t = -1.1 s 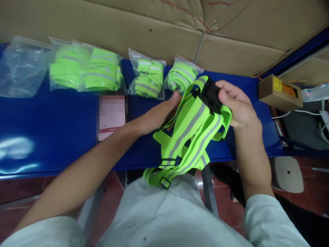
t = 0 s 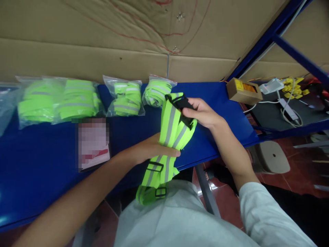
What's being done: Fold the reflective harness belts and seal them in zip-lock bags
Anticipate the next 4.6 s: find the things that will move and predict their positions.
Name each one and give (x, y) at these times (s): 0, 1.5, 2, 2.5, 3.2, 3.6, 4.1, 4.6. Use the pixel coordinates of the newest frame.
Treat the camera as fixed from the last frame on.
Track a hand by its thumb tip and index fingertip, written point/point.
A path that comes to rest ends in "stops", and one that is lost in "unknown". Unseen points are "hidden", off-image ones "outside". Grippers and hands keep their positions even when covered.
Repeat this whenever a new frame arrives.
neon green reflective harness belt: (170, 141) (190, 133) (188, 132) (185, 136) (189, 136) (188, 138) (194, 141) (196, 141)
left hand: (181, 158)/(180, 147) (211, 151)/(213, 128) (211, 171)/(216, 150) (207, 193)/(215, 169) (184, 137)/(192, 130) (172, 135)/(176, 125) (192, 141)/(192, 138) (185, 109)/(189, 103)
right hand: (182, 111)/(179, 113) (190, 94)/(192, 96) (190, 94)/(191, 94) (185, 98)/(187, 100) (185, 92)/(185, 94) (186, 96)/(185, 96) (186, 112)/(179, 116) (191, 105)/(195, 106)

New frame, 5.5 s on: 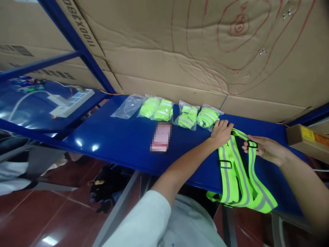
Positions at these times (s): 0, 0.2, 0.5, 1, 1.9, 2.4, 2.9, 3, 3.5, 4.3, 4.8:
neon green reflective harness belt: (239, 172) (238, 173) (235, 172) (228, 170) (222, 171) (228, 172) (228, 171) (228, 171) (225, 169) (225, 170) (227, 170)
left hand: (230, 129)/(232, 126) (228, 128)/(230, 126) (228, 128)/(231, 126) (227, 128)/(231, 127) (239, 145)/(244, 121) (239, 145)/(240, 128) (253, 173)/(253, 168) (252, 172)/(250, 168) (243, 161)/(247, 157) (244, 170)/(243, 161) (233, 149)/(239, 143)
right hand: (245, 137)/(244, 140) (242, 151)/(238, 157) (252, 188)/(241, 193) (240, 198)/(235, 183) (232, 130)/(232, 131) (235, 124)/(234, 124) (237, 124)/(235, 124) (236, 124)/(234, 124) (237, 127)/(236, 123) (241, 128)/(239, 125) (240, 127)/(239, 123)

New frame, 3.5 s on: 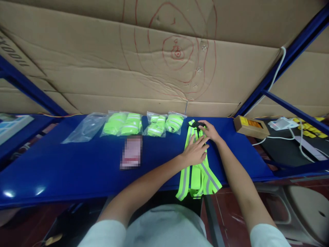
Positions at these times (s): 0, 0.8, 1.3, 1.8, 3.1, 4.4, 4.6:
neon green reflective harness belt: (196, 165) (197, 166) (199, 165) (198, 166) (200, 169) (202, 170) (200, 174)
left hand: (207, 153)/(209, 149) (209, 160)/(207, 153) (198, 145)/(202, 139) (197, 141)/(203, 136) (211, 164)/(213, 153) (213, 167)/(214, 155) (214, 166)/(214, 156)
right hand: (199, 127)/(198, 123) (202, 126)/(201, 124) (201, 125)/(201, 123) (202, 125)/(203, 123) (203, 135)/(202, 129) (201, 140)/(201, 134) (201, 138)/(201, 134)

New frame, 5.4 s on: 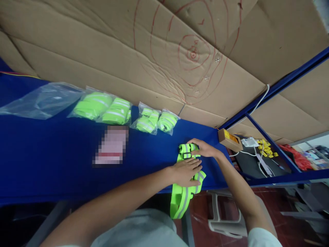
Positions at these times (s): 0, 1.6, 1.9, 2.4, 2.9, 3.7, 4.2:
neon green reflective harness belt: (187, 175) (183, 172) (184, 171) (190, 163) (189, 148) (185, 148) (185, 149)
right hand: (189, 154)/(186, 144) (184, 161)/(181, 147) (185, 160)/(182, 144) (187, 158)/(183, 146) (191, 155)/(185, 149) (187, 152)/(188, 141) (186, 155)/(185, 144)

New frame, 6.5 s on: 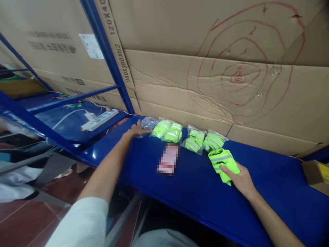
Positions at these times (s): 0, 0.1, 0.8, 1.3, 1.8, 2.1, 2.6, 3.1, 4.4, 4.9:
neon green reflective harness belt: (224, 165) (224, 166) (223, 181) (216, 185) (221, 186) (231, 182) (230, 175) (225, 175) (224, 167) (224, 168)
clear zip-lock bag: (146, 126) (145, 126) (193, 169) (189, 168) (194, 169) (200, 166) (202, 157) (198, 159) (205, 162) (206, 162)
left hand: (153, 129)/(143, 118) (149, 132)/(142, 120) (187, 180)/(198, 164) (203, 190)/(211, 163) (211, 189)/(217, 166) (220, 193)/(225, 164) (219, 186)/(231, 159) (217, 178)/(223, 160) (213, 172)/(228, 155) (216, 171)/(227, 156)
right hand: (221, 167)/(222, 164) (220, 168)/(221, 165) (222, 185)/(215, 180) (215, 197)/(216, 190) (214, 187)/(222, 177) (223, 178)/(229, 175) (226, 174)/(231, 170) (225, 174)/(224, 164) (219, 171)/(221, 158) (225, 176)/(226, 165)

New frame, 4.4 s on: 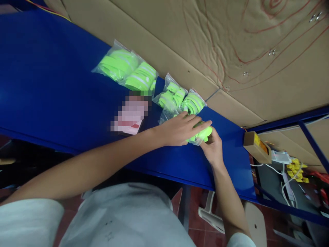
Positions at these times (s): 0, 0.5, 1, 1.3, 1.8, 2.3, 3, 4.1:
neon green reflective harness belt: (200, 134) (200, 134) (179, 123) (175, 120) (196, 139) (201, 141) (195, 140) (199, 144)
clear zip-lock bag: (181, 126) (183, 126) (182, 127) (178, 124) (199, 135) (202, 137) (196, 136) (201, 141)
left hand: (187, 137)/(210, 122) (191, 137)/(209, 123) (194, 141)/(213, 130) (198, 139)/(214, 128) (210, 129)/(198, 134) (219, 137)/(213, 134) (212, 131)/(206, 130) (217, 138)/(209, 136)
right hand: (195, 137)/(199, 124) (199, 142)/(202, 131) (199, 157)/(189, 139) (188, 147)/(184, 140) (209, 148)/(218, 135) (216, 140)/(218, 141) (218, 139)/(217, 140) (218, 141)/(216, 143)

